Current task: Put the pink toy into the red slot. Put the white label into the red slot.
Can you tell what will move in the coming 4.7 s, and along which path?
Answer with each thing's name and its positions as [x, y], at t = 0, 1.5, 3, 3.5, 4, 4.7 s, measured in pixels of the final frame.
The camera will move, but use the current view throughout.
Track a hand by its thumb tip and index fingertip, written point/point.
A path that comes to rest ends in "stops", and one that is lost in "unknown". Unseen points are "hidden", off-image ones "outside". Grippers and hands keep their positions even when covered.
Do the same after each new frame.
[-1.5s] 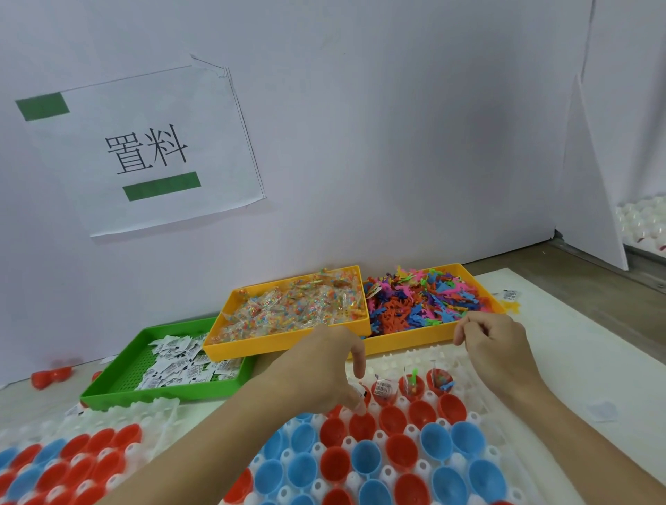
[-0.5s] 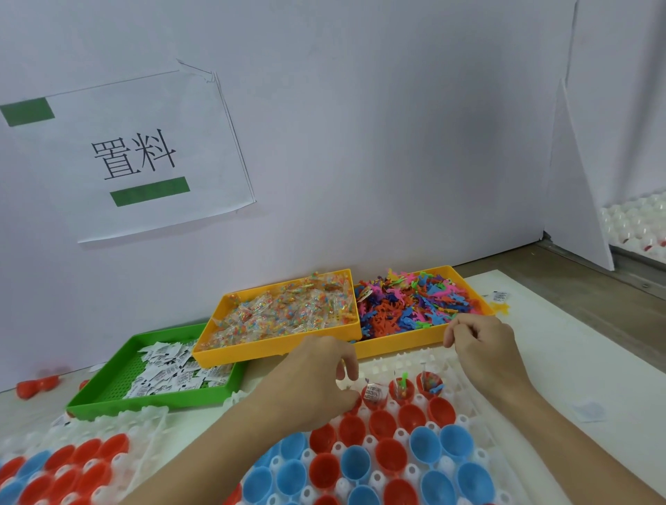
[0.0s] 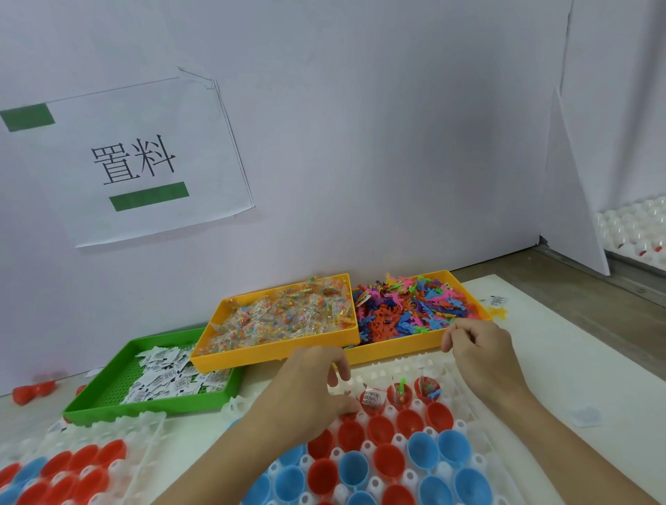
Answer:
pink plastic toy: hidden hidden [377, 287] [326, 325] [304, 365] [311, 395]
left hand: [365, 392]/[354, 373] [208, 407]/[222, 400] [217, 408]/[227, 403] stops
right hand: [456, 328]/[444, 351] [439, 321]/[432, 325] [382, 281]/[371, 276] [325, 328]/[333, 322] [302, 368]/[292, 372] [308, 391]/[303, 395]

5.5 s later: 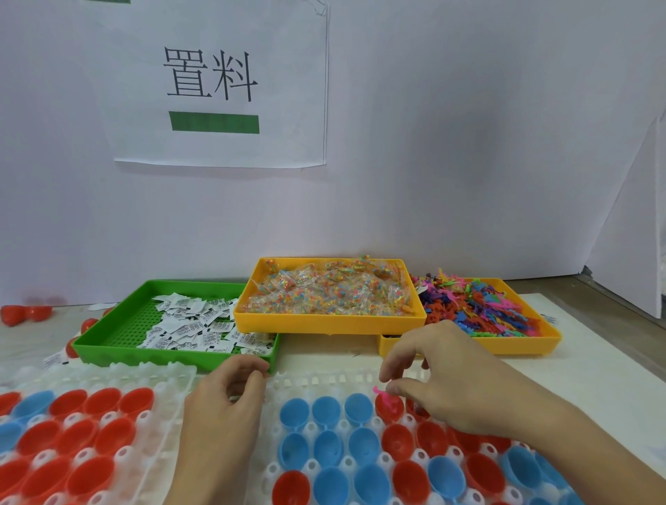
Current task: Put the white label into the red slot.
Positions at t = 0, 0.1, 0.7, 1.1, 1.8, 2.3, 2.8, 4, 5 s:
clear packet of colored beads: hidden hidden hidden [395, 298] [401, 359] [384, 394] [388, 399] [388, 406] [388, 406]
left hand: [257, 375]/[275, 372] [258, 374]/[275, 371] [260, 373]/[277, 370] [259, 374]/[276, 371] [261, 373]/[277, 371] [261, 373]/[276, 362] [261, 373]/[277, 364] [261, 372]/[279, 373] [204, 306]/[215, 297]
right hand: [378, 380]/[376, 380] [381, 368]/[377, 367] [380, 309]/[386, 311] [400, 302]/[400, 313] [398, 350]/[399, 352] [384, 384]/[380, 392] [377, 386]/[379, 390] [413, 350]/[403, 350] [562, 349]/[536, 349]

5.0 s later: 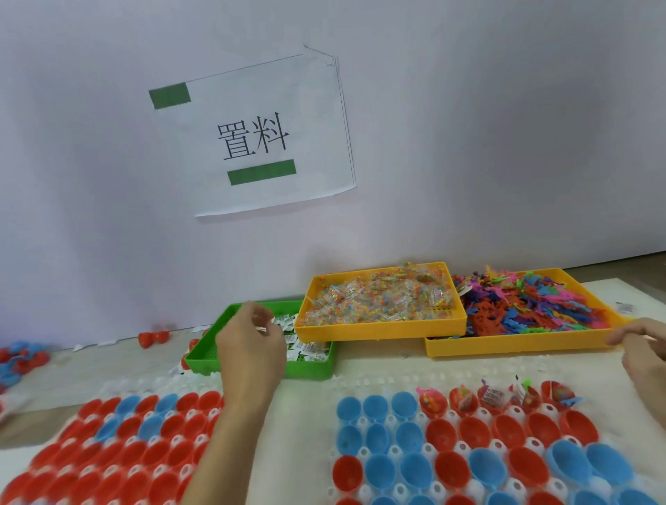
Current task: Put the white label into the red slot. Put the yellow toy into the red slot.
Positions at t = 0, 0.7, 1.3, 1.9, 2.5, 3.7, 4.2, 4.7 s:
white paper label: hidden hidden [273, 310] [433, 382] [438, 398] [431, 400] stops
left hand: [268, 324]/[275, 316] [275, 329]/[280, 333] [271, 304]/[274, 306] [437, 376]/[434, 382] [444, 379]/[440, 387] [290, 401]/[306, 399] [296, 391]/[315, 388] [303, 400]/[320, 387]
right hand: [640, 340]/[610, 342] [629, 337]/[598, 333] [627, 335]/[597, 335] [616, 337]/[598, 344] [614, 336]/[597, 342] [615, 338]/[596, 343] [590, 332]/[574, 327] [513, 305]/[513, 303]

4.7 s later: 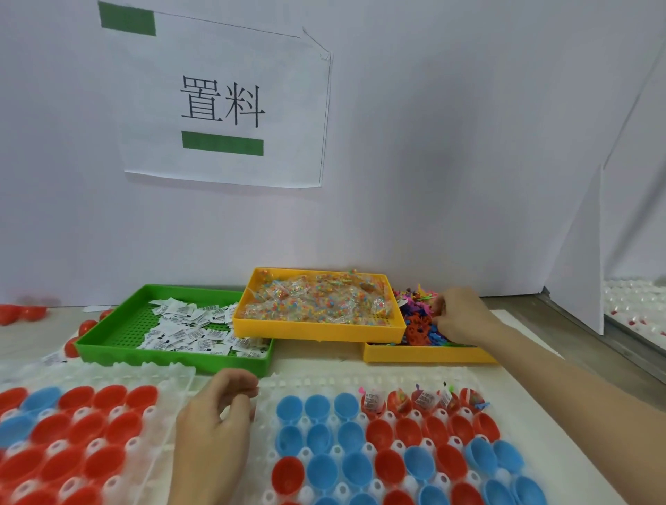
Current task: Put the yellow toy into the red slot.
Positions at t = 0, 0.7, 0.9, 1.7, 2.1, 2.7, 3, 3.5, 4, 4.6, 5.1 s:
yellow plastic toy: hidden [446, 296] [415, 321] [352, 396] [345, 395] stops
clear packet of colored beads: hidden hidden hidden hidden hidden hidden [340, 306] [362, 291] [364, 299] [345, 395] [346, 405]
left hand: [235, 399]/[261, 385] [242, 397]/[262, 386] [248, 396]/[270, 383] stops
right hand: [436, 321]/[437, 319] [458, 287]/[446, 284] [423, 311]/[415, 303] [340, 374]/[321, 372] [327, 376]/[312, 373] [361, 308]/[351, 307] [335, 312]/[340, 302] [361, 287]/[357, 291] [368, 295]/[355, 292] [341, 384]/[339, 385] [334, 390]/[336, 394]

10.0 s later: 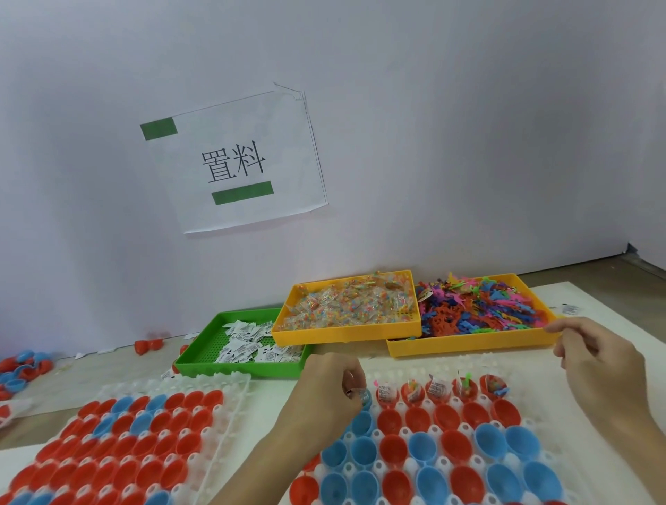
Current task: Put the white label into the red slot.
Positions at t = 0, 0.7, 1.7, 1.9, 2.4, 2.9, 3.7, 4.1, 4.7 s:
green plastic toy: hidden hidden hidden hidden hidden hidden [480, 296] [412, 308] [330, 389]
left hand: [354, 388]/[367, 390] [353, 384]/[357, 388] [269, 393]/[289, 387] [272, 387]/[289, 383] [275, 385]/[288, 384] [284, 384]/[293, 382] stops
right hand: [572, 331]/[544, 330] [572, 332]/[544, 330] [559, 332]/[535, 332] [547, 335]/[529, 332] [491, 286]/[480, 276] [467, 282]/[470, 286] [492, 289]/[486, 288] [421, 303]/[416, 304] [330, 374]/[331, 380]

